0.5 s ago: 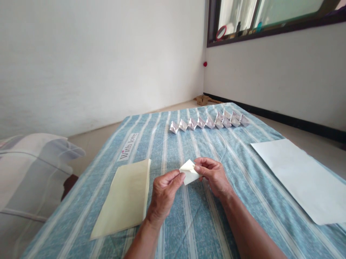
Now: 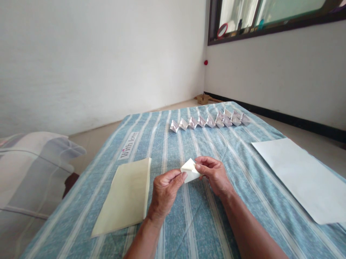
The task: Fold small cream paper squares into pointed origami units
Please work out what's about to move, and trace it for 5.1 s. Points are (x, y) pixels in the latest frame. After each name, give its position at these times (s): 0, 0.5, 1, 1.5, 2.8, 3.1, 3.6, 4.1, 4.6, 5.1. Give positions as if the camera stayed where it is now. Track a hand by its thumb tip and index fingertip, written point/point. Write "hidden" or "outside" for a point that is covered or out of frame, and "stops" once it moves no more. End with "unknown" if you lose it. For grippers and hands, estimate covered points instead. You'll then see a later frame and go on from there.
folded cream paper: (190, 170) (190, 170) (189, 171) (189, 172) outside outside hidden hidden hidden hidden
left hand: (186, 174)/(189, 173) (186, 174)/(187, 178) (186, 173)/(186, 177) (185, 172)/(186, 172) outside outside unknown
right hand: (196, 166)/(196, 162) (195, 166)/(195, 162) (195, 167)/(195, 163) (195, 167)/(194, 164) outside unknown

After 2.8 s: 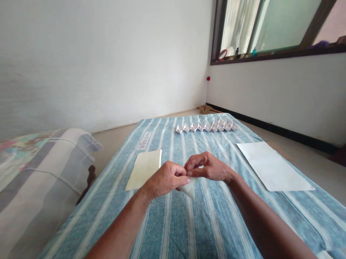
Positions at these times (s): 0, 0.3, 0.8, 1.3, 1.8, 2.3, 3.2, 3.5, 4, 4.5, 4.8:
folded cream paper: (189, 188) (194, 194) (198, 210) (200, 213) (203, 214) (205, 212) (206, 209) (208, 208) (211, 210) (212, 214) (213, 216)
left hand: (191, 181)/(185, 188) (196, 191)/(192, 202) (200, 197)/(195, 212) (203, 202)/(196, 213) (206, 198)/(201, 209) (207, 200)/(203, 208) (205, 203)/(203, 207) (204, 215)/(205, 212) (206, 208)/(203, 213) (204, 214)/(205, 216) (209, 214)/(208, 216)
right hand: (187, 176)/(188, 178) (196, 180)/(195, 182) (201, 193)/(202, 195) (201, 196)/(204, 197) (204, 195)/(206, 197) (205, 195)/(208, 197) (207, 192)/(210, 194) (207, 193)/(210, 195) (211, 188)/(214, 187) (217, 188)/(220, 191) (216, 189)/(219, 190)

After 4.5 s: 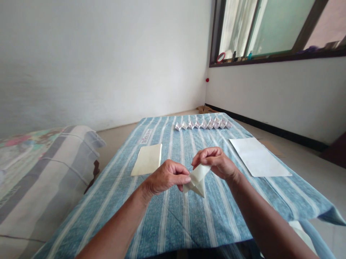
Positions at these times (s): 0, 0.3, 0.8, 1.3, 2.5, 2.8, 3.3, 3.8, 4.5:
folded cream paper: (197, 181) (198, 181) (196, 185) (195, 188) (190, 181) (186, 174) (182, 165) (180, 156) (180, 154)
left hand: (192, 181)/(193, 184) (195, 179)/(195, 184) (194, 182)/(191, 189) (193, 185)/(188, 192) (191, 174)/(189, 181) (188, 166)/(187, 173) (184, 160)/(182, 165) (182, 152)/(178, 158) (180, 151)/(176, 156)
right hand: (201, 162)/(204, 164) (201, 163)/(203, 164) (201, 170)/(198, 171) (199, 178)/(196, 179) (191, 172)/(193, 174) (188, 165)/(189, 167) (184, 159)/(186, 159) (182, 151)/(183, 152) (183, 150)/(183, 150)

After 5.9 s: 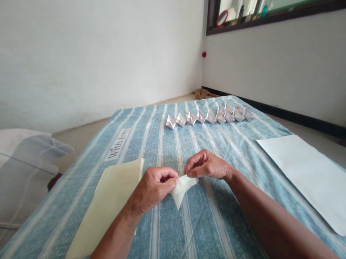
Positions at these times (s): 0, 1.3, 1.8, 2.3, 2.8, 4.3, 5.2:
folded cream paper: (182, 189) (183, 191) (180, 192) (180, 190) (177, 175) stops
left hand: (176, 181)/(177, 189) (180, 182)/(181, 191) (182, 179)/(181, 190) (181, 176)/(180, 188) (176, 166)/(176, 175) (177, 163)/(178, 165) (178, 165)/(177, 172)
right hand: (189, 178)/(186, 177) (190, 178)/(187, 178) (189, 177)/(187, 177) (188, 173)/(186, 171) (184, 175)/(187, 170) (185, 171)/(184, 173) (186, 172)/(183, 175)

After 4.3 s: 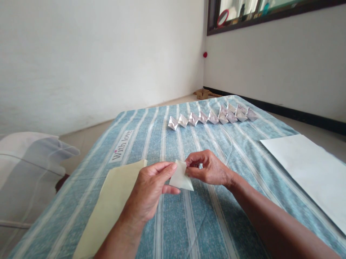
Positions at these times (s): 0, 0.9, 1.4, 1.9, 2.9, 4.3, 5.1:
folded cream paper: (181, 176) (181, 179) (180, 181) (179, 181) (179, 181) (186, 182) (186, 184)
left hand: (180, 164)/(181, 167) (180, 167)/(180, 173) (180, 168)/(178, 175) (178, 170)/(174, 180) (179, 169)/(169, 183) (182, 177)/(181, 187) (185, 176)/(183, 186)

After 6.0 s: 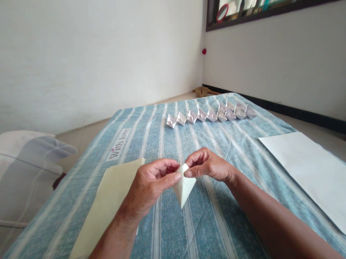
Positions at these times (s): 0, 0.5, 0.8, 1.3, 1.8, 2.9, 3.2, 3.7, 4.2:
folded cream paper: (183, 186) (182, 169) (173, 167) (171, 162) (172, 162) (177, 167) (179, 165) (178, 167) (179, 168)
left hand: (181, 174)/(182, 170) (173, 161)/(171, 158) (167, 155)/(180, 162) (158, 164)/(174, 160) (174, 170)/(178, 162) (179, 170)/(183, 171) (179, 170)/(181, 169) (174, 167)/(173, 177) (175, 166)/(177, 167)
right hand: (185, 178)/(184, 175) (186, 163)/(188, 162) (182, 168)/(180, 165) (180, 173)/(178, 170) (178, 169)/(178, 170) (182, 160)/(184, 165) (184, 158)/(188, 165) (183, 159)/(188, 165) (183, 160)/(187, 163)

